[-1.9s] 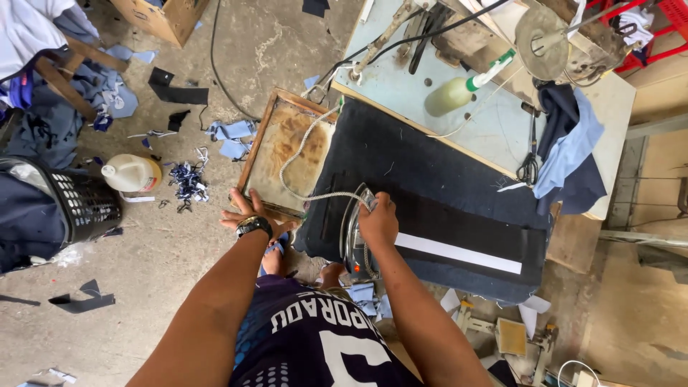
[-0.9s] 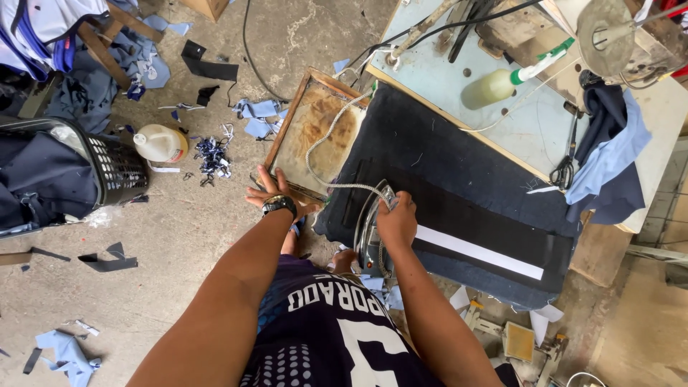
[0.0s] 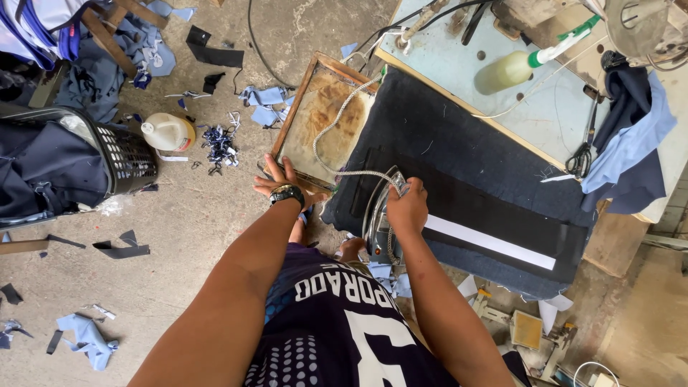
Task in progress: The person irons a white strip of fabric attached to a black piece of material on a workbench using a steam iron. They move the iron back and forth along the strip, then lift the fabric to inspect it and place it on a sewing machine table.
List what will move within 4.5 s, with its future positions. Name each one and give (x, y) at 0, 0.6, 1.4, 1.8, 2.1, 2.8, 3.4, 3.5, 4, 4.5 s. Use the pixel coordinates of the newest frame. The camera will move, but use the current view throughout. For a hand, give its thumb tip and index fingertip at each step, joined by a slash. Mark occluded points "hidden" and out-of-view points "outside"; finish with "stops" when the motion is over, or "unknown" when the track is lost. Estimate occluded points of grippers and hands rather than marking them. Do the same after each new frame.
blue and silver steam iron: (383, 219) (383, 220) (392, 236) (387, 224) (385, 221) (384, 219) (383, 227) (383, 225) (470, 211) (430, 237)
left hand: (328, 200)/(285, 160) (329, 199)/(285, 160) (390, 209)/(406, 161) (343, 203)/(335, 156) (302, 212)/(296, 169) (297, 210)/(296, 166) (296, 204)/(297, 166) (298, 205)/(297, 165) (327, 214)/(314, 177) (353, 251)/(350, 227)
right hand: (391, 187)/(407, 183) (391, 188)/(408, 183) (400, 197)/(413, 186) (395, 192)/(412, 186) (394, 191)/(410, 186) (392, 188)/(408, 183) (390, 202)/(406, 196) (391, 199)/(406, 193) (493, 207)/(516, 192) (434, 224)/(464, 215)

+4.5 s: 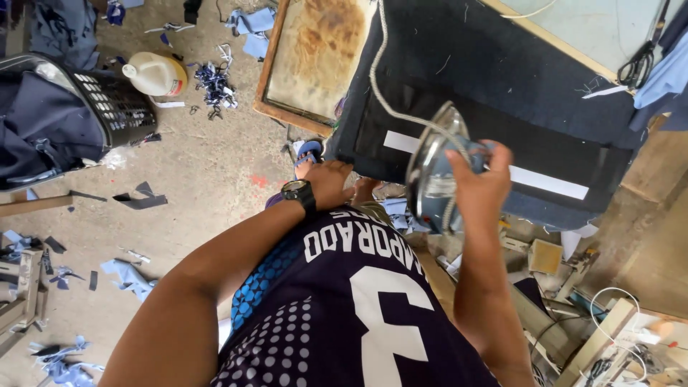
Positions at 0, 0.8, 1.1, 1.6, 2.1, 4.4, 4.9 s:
blue and silver steam iron: (441, 172) (311, 114) (309, 118) (318, 117) stops
black fabric piece with white strip: (495, 142) (495, 142) (495, 142) (495, 142) (495, 142) (624, 0) (234, 84)
left hand: (357, 191)/(353, 166) (265, 222)/(248, 217) (275, 221)/(258, 215) (310, 226)/(308, 212) (306, 214)/(306, 203) unknown
right hand: (444, 157)/(479, 144) (308, 54)/(318, 44) (292, 69)/(303, 57) (505, 148)/(517, 141) (606, 200)/(622, 204) (484, 128)/(484, 120) (393, 155)/(412, 159)

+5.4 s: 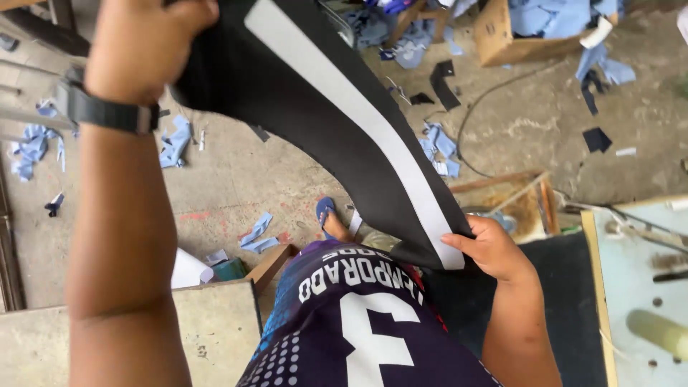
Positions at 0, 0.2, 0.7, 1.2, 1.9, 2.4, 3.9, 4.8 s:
black fabric piece with white strip: (339, 124) (301, 116) (263, 88) (202, 47) outside outside outside outside
right hand: (442, 236)/(433, 222) (403, 190)/(399, 182) (343, 72)/(347, 73) outside outside outside outside outside

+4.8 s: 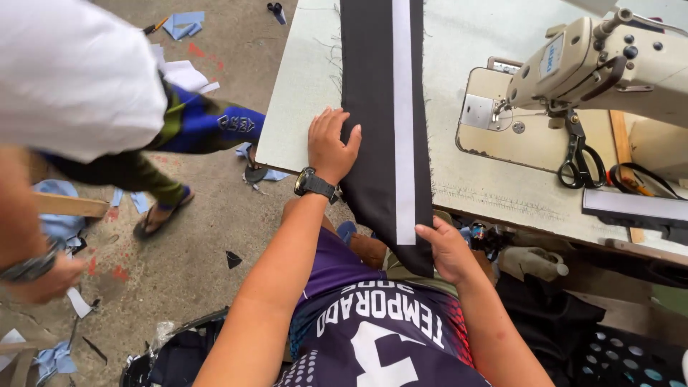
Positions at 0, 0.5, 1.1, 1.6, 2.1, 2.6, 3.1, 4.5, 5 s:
black fabric piece with white strip: (385, 81) (384, 88) (383, 74) (381, 76) (381, 78) (384, 78) (378, 75) (379, 87) (383, 111)
left hand: (360, 127)/(349, 116) (364, 134)/(358, 117) (357, 119)/(345, 96) (350, 119)/(342, 105) (351, 118)/(342, 105) (328, 215)/(334, 208) (361, 230)/(360, 219) (373, 212)/(380, 205) (361, 231)/(366, 228)
right hand: (414, 226)/(413, 219) (406, 237)/(407, 236) (409, 225)/(400, 224) (410, 223)/(399, 224) (411, 224)/(399, 224) (395, 228)/(404, 209) (390, 216)/(397, 205) (414, 218)/(396, 224) (401, 194)/(420, 154)

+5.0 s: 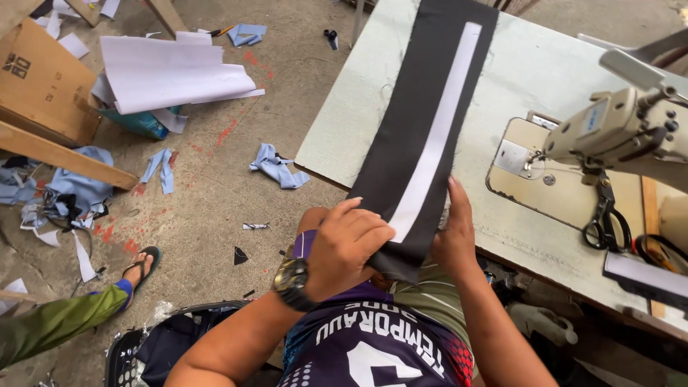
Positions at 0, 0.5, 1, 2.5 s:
black fabric piece with white strip: (428, 134) (361, 247) (398, 137) (415, 130)
left hand: (389, 238)/(394, 235) (137, 348)/(171, 311) (439, 27)/(432, 1) (373, 164)/(364, 145)
right hand: (424, 218)/(451, 182) (392, 253)/(382, 242) (399, 198)/(399, 200) (403, 221)/(403, 222)

